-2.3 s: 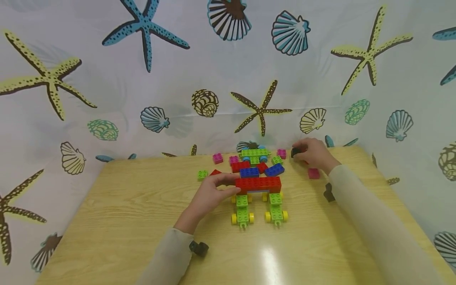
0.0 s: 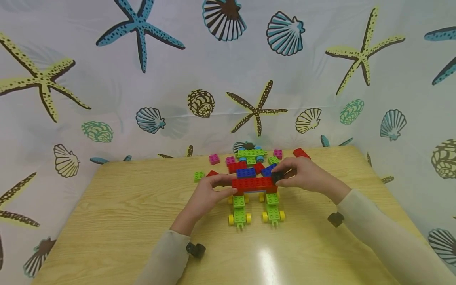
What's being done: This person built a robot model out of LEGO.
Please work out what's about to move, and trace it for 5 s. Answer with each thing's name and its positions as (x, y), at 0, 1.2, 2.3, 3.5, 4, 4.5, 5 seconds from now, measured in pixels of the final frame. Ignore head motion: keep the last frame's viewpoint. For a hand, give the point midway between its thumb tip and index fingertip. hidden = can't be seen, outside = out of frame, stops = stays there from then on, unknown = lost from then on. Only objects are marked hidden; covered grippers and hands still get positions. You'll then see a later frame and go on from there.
left hand: (224, 179) (225, 179) (196, 171) (215, 173) (211, 170) (213, 173) (219, 177)
right hand: (258, 175) (257, 176) (250, 179) stops

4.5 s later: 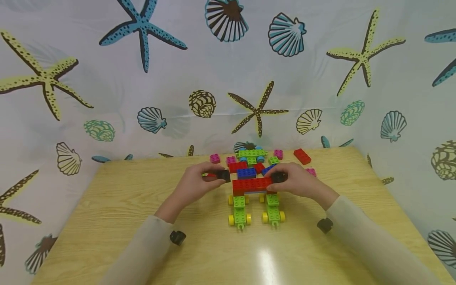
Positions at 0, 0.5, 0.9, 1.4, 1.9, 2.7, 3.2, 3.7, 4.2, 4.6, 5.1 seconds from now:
black square brick: (224, 176) (230, 179) (231, 182) (231, 182) (231, 182) (231, 183) (231, 184) (229, 184) stops
left hand: (214, 172) (220, 176) (221, 179) (221, 179) (222, 180) (223, 179) (223, 180) (222, 182) stops

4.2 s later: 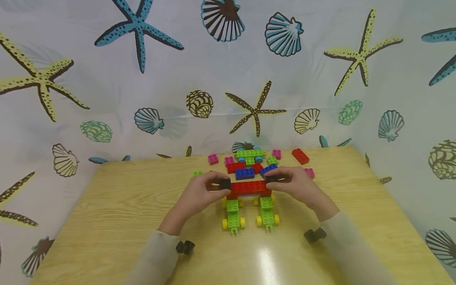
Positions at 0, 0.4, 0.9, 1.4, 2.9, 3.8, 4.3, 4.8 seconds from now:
left hand: (218, 182) (218, 182) (217, 183) (218, 184) (211, 176) (189, 169) stops

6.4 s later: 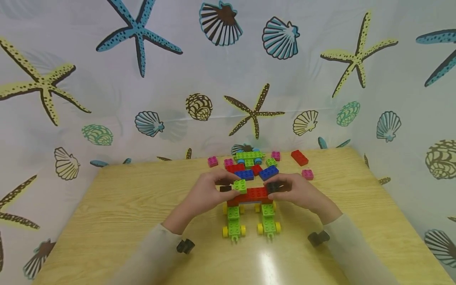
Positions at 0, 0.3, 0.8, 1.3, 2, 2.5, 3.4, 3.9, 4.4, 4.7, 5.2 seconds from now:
right hand: (251, 185) (251, 186) (251, 185) (251, 186) (249, 185) (249, 185) (258, 168) (257, 160) (256, 158) (259, 163) (257, 162)

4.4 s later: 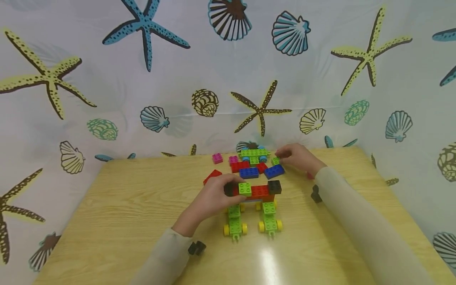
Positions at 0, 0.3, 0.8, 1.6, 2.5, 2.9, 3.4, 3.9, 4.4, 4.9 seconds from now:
lime green square brick: (276, 161) (279, 163) (279, 162) (281, 159) (272, 164) (266, 168) (260, 176) (257, 187) stops
right hand: (261, 156) (264, 161) (261, 160) (263, 159) (256, 162) (249, 166) (243, 173) (241, 182) stops

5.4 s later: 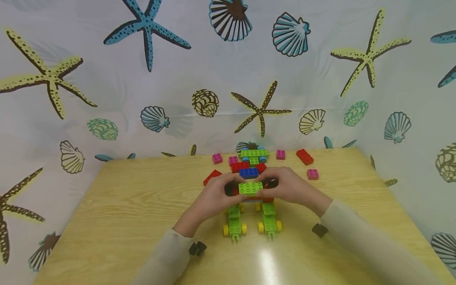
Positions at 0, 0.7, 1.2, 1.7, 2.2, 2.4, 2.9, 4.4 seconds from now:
LEGO robot model with red body and green wheeled legs: (252, 199) (251, 200) (251, 200) (251, 200) (250, 201) (245, 199) (232, 196) (218, 190)
black square brick: (272, 184) (274, 187) (275, 187) (275, 188) (274, 189) (269, 188) (255, 184) (239, 177)
black square brick: (229, 189) (227, 190) (227, 191) (227, 191) (225, 191) (221, 190) (208, 187) (193, 182)
lime green square brick: (245, 188) (245, 190) (245, 190) (245, 190) (245, 190) (239, 189) (227, 186) (211, 181)
lime green square brick: (256, 188) (257, 189) (257, 189) (257, 189) (256, 189) (251, 188) (238, 185) (222, 178)
blue rectangular brick: (271, 175) (271, 175) (271, 175) (271, 175) (271, 175) (271, 175) (270, 174) (250, 173)
left hand: (233, 185) (221, 188) (219, 188) (219, 188) (218, 188) (214, 187) (203, 185) (188, 179)
right hand: (241, 184) (254, 183) (256, 184) (257, 185) (257, 185) (258, 178) (258, 165) (238, 169)

